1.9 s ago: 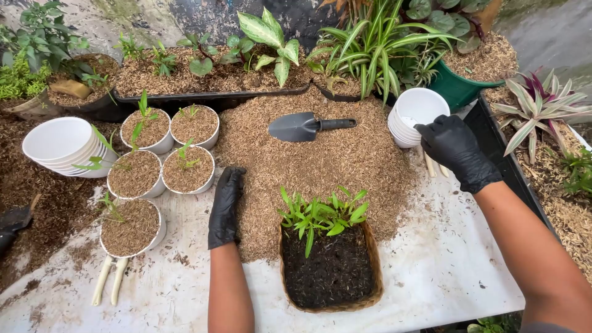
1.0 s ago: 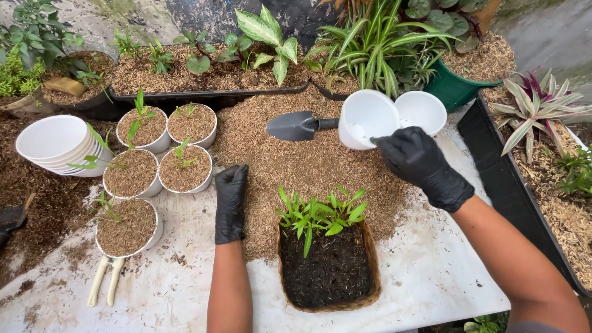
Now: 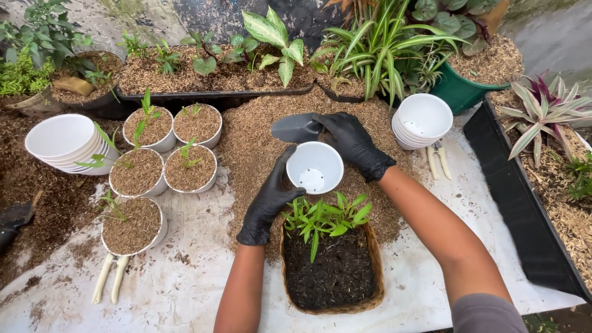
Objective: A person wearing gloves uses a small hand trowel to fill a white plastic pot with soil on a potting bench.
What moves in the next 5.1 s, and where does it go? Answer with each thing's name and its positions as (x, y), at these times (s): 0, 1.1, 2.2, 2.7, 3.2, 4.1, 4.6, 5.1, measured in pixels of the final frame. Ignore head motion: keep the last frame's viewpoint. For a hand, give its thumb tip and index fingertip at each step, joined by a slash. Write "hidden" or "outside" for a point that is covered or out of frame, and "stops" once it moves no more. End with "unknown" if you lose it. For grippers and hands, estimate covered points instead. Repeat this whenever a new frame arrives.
small black hand trowel: (309, 127) (404, 162) (437, 174) (414, 168) (379, 157) (408, 167) (381, 150) (408, 163)
right hand: (325, 138)/(316, 119) (419, 173)/(418, 165) (456, 185)/(453, 172) (428, 175)/(426, 171) (397, 171)/(397, 156) (422, 173)/(420, 166) (395, 165)/(397, 150) (420, 169)/(421, 163)

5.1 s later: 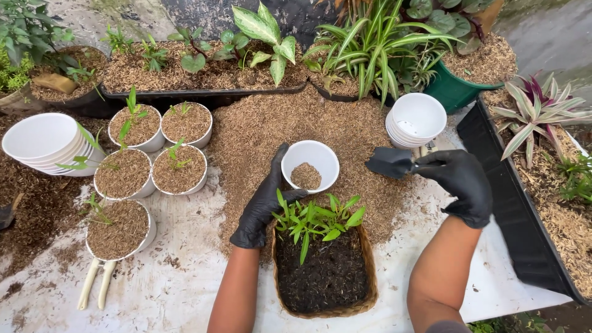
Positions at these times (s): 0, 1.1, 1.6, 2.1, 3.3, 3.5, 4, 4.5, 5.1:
small black hand trowel: (403, 164) (395, 160) (385, 168) (388, 153) (350, 138) (323, 150) (329, 143) (325, 145) (315, 151)
right hand: (416, 169)/(416, 163) (409, 173)/(412, 158) (396, 171)/(395, 166) (399, 160)/(407, 151) (342, 144)/(340, 141) (311, 147)/(309, 144) (330, 147)/(330, 147) (319, 142)/(317, 142) (312, 156)/(310, 157)

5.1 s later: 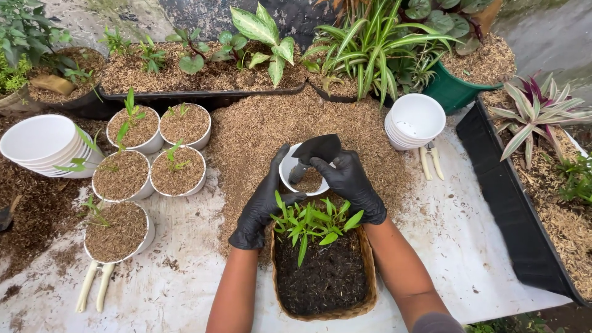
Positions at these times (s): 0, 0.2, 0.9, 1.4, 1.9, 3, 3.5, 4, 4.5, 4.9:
small black hand trowel: (313, 154) (314, 157) (330, 153) (318, 157) (320, 158) (317, 154) (331, 148) (331, 149) (330, 148) (322, 152)
right hand: (310, 159)/(308, 160) (312, 162)/(309, 163) (320, 152)/(318, 148) (314, 154)/(308, 154) (312, 158)/(308, 153) (313, 152)/(307, 153) (330, 153)/(325, 157) (329, 151)/(332, 154) (330, 148)/(328, 149) (323, 150)/(322, 154)

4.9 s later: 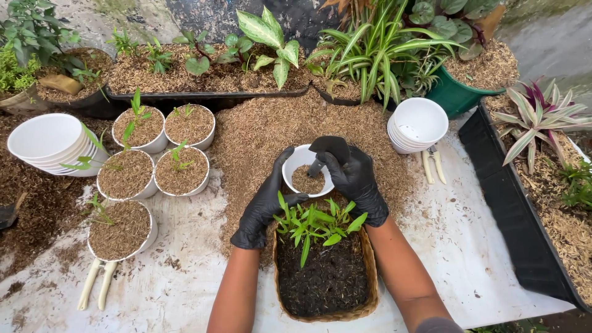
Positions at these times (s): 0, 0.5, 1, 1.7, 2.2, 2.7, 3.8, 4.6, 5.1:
small black hand trowel: (326, 153) (317, 160) (317, 156) (319, 158) (368, 143) (409, 185) (374, 162) (401, 191) (403, 181)
right hand: (327, 151)/(325, 155) (311, 159)/(308, 155) (315, 155)/(312, 148) (315, 157)/(313, 151) (373, 146)/(359, 145) (423, 197)/(420, 191) (392, 182)/(392, 162) (411, 200)/(405, 194) (413, 192)/(410, 180)

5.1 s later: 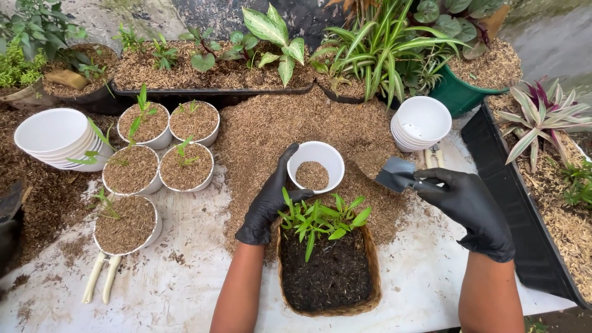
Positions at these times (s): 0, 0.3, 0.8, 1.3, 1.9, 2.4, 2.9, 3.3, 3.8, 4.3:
small black hand trowel: (407, 179) (371, 159) (426, 194) (413, 184) (376, 157) (422, 205) (397, 189) (391, 168) (410, 185) (400, 184)
right hand: (418, 189)/(414, 178) (391, 177)/(387, 155) (444, 205)/(440, 194) (425, 194)/(421, 187) (396, 174)/(392, 153) (442, 214)/(437, 202) (404, 199)/(403, 185) (405, 184)/(403, 168) (423, 196)/(420, 184) (406, 194)/(410, 181)

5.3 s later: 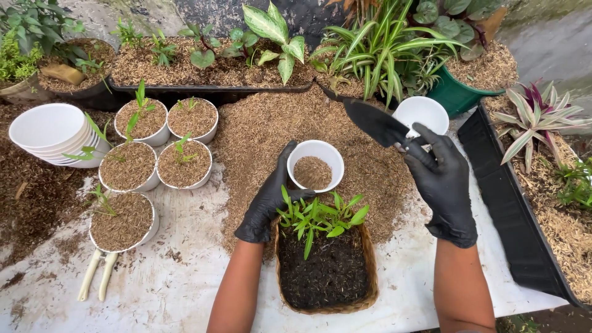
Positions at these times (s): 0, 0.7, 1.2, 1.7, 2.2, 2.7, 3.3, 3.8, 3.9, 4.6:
small black hand trowel: (391, 132) (360, 141) (333, 148) (340, 147) (337, 146) (326, 152) (327, 159) (336, 155) (345, 151) (344, 147)
right hand: (403, 157)/(416, 124) (351, 142)/(349, 137) (331, 154)/(329, 155) (336, 143)/(332, 142) (331, 143)/(328, 140) (318, 150)/(315, 148) (326, 159)/(321, 158) (333, 154)/(331, 150) (336, 147)/(330, 151) (340, 140)/(336, 140)

